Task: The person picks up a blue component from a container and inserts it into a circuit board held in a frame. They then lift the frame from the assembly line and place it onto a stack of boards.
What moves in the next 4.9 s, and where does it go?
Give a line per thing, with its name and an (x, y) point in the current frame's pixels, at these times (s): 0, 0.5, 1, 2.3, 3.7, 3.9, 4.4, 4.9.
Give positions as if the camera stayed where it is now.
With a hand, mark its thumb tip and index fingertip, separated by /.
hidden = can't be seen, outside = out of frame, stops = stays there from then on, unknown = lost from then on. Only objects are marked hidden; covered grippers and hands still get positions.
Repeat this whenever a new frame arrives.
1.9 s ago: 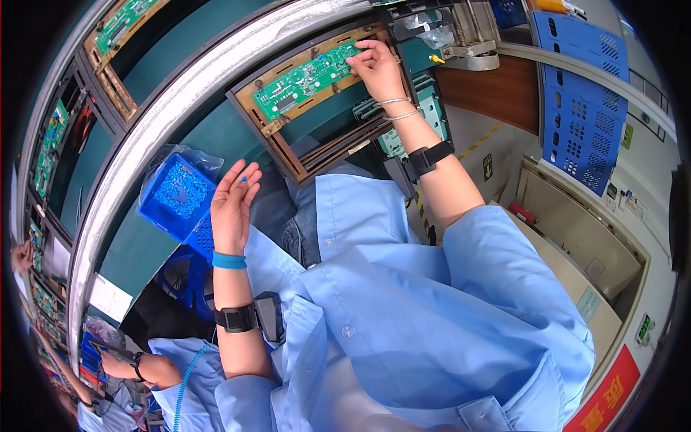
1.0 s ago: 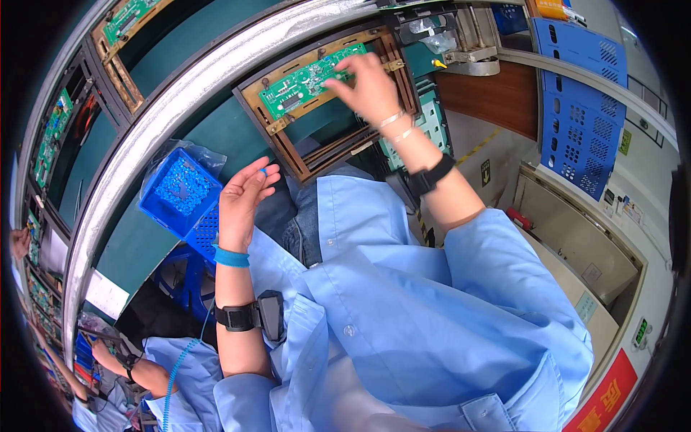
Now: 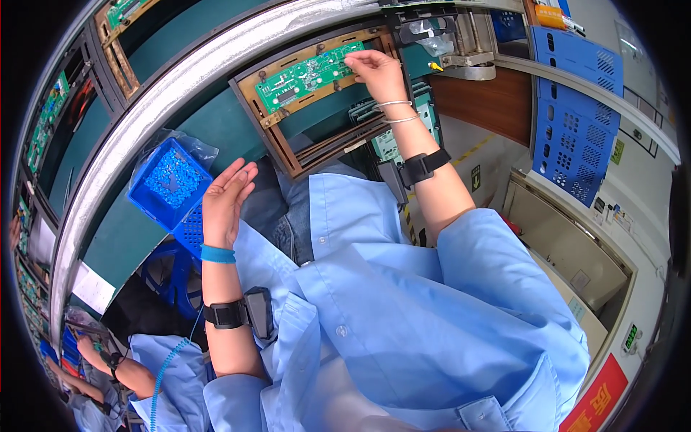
small blue component: hidden hidden (245, 164) hidden (243, 164) (247, 162) (259, 157) (329, 60)
right hand: (346, 61)/(345, 56) (349, 63)/(350, 60) (349, 65)/(354, 65) (351, 64)/(357, 64) (348, 65)/(355, 66) (345, 65)/(354, 66) (266, 161)/(262, 152) (333, 70)/(333, 65)

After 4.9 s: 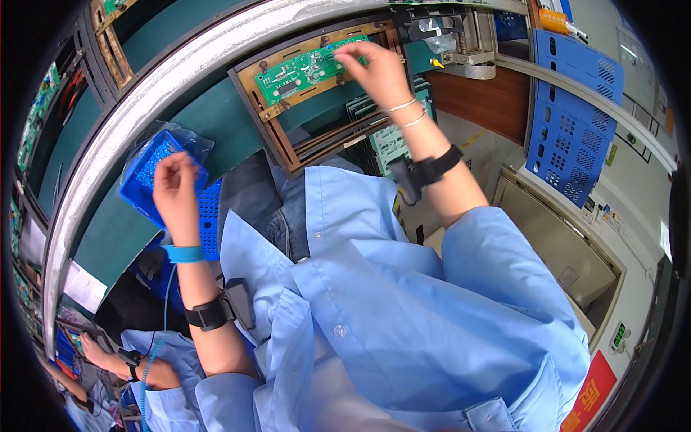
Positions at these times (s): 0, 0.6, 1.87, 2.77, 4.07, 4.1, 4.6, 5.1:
small blue component: hidden hidden (238, 160) (346, 58) (350, 57) (350, 57) hidden hidden
left hand: (189, 160)/(186, 154) (186, 168)/(178, 161) (228, 161)/(231, 152) (169, 177)/(168, 169) (172, 173)/(169, 165) (174, 171)/(171, 164) (244, 146)/(234, 133) (283, 144)/(263, 127)
right hand: (337, 63)/(337, 58) (353, 57)/(354, 54) (247, 158)/(245, 153) (355, 60)/(355, 55) (378, 70)/(387, 58) (385, 70)/(395, 59) (409, 67)/(412, 62) (406, 64)/(411, 61)

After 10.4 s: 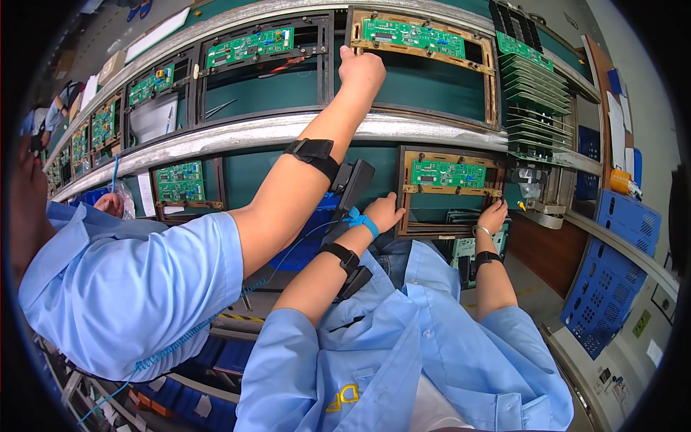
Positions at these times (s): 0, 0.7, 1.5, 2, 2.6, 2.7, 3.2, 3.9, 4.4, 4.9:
wooden frame holding a green circuit board: (449, 192) (453, 201) (451, 178) (453, 172) (447, 145) (445, 145) (444, 142) (437, 143) (443, 167) (443, 167)
left hand: (403, 210)/(390, 206) (403, 215)/(394, 207) (375, 198)/(363, 192) (383, 186)/(369, 180) (388, 159)/(377, 157) (387, 158)/(377, 156) (381, 152)/(375, 150) (377, 162)/(366, 163) (430, 284)/(424, 279) (432, 307)/(434, 305)

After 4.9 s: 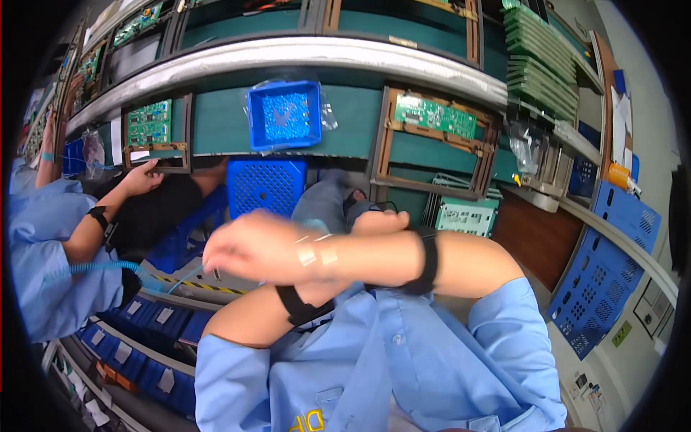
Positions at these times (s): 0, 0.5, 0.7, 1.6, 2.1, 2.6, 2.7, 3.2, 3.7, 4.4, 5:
small blue component: hidden hidden hidden hidden hidden (289, 132) (284, 134) (280, 132) (287, 127) (254, 178) (446, 110)
left hand: (380, 261)/(384, 258) (443, 293)/(441, 290) (402, 254)/(395, 246) (284, 113)/(276, 102) (285, 116)/(284, 118) (277, 124)/(281, 126) (275, 128)/(280, 130) (272, 126)/(282, 125) (277, 124)/(288, 123) (276, 128)/(285, 124) (276, 131)/(281, 129)
right hand: (218, 255)/(219, 254) (483, 247)/(474, 228) (456, 248)/(455, 230) (401, 252)/(403, 244) (396, 215)/(399, 204) (297, 139)/(296, 127) (286, 138)/(287, 128) (286, 132)/(287, 130) (300, 123)/(300, 119) (269, 184)/(252, 164) (449, 115)/(450, 112)

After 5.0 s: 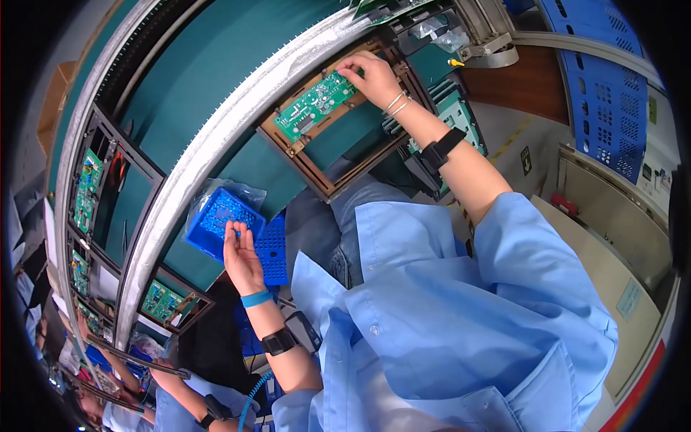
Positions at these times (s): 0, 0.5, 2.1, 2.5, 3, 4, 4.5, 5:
small blue component: (337, 69) (333, 74) (359, 75) (358, 75) (359, 75) (354, 76) hidden hidden
small blue component: hidden hidden hidden hidden hidden (265, 222) (281, 216) (359, 75)
left hand: (228, 233)/(230, 221) (232, 232)/(232, 220) (254, 221)/(259, 209) (255, 225)/(260, 211) (258, 223)/(261, 213) (259, 225)/(260, 219) (278, 218)/(280, 211) (251, 219)/(251, 206)
right hand: (343, 71)/(342, 66) (337, 76)/(336, 72) (352, 85)/(353, 80) (360, 78)/(362, 74) (361, 78)/(363, 74) (355, 81)/(362, 74) (285, 216)/(288, 213) (357, 78)/(364, 73)

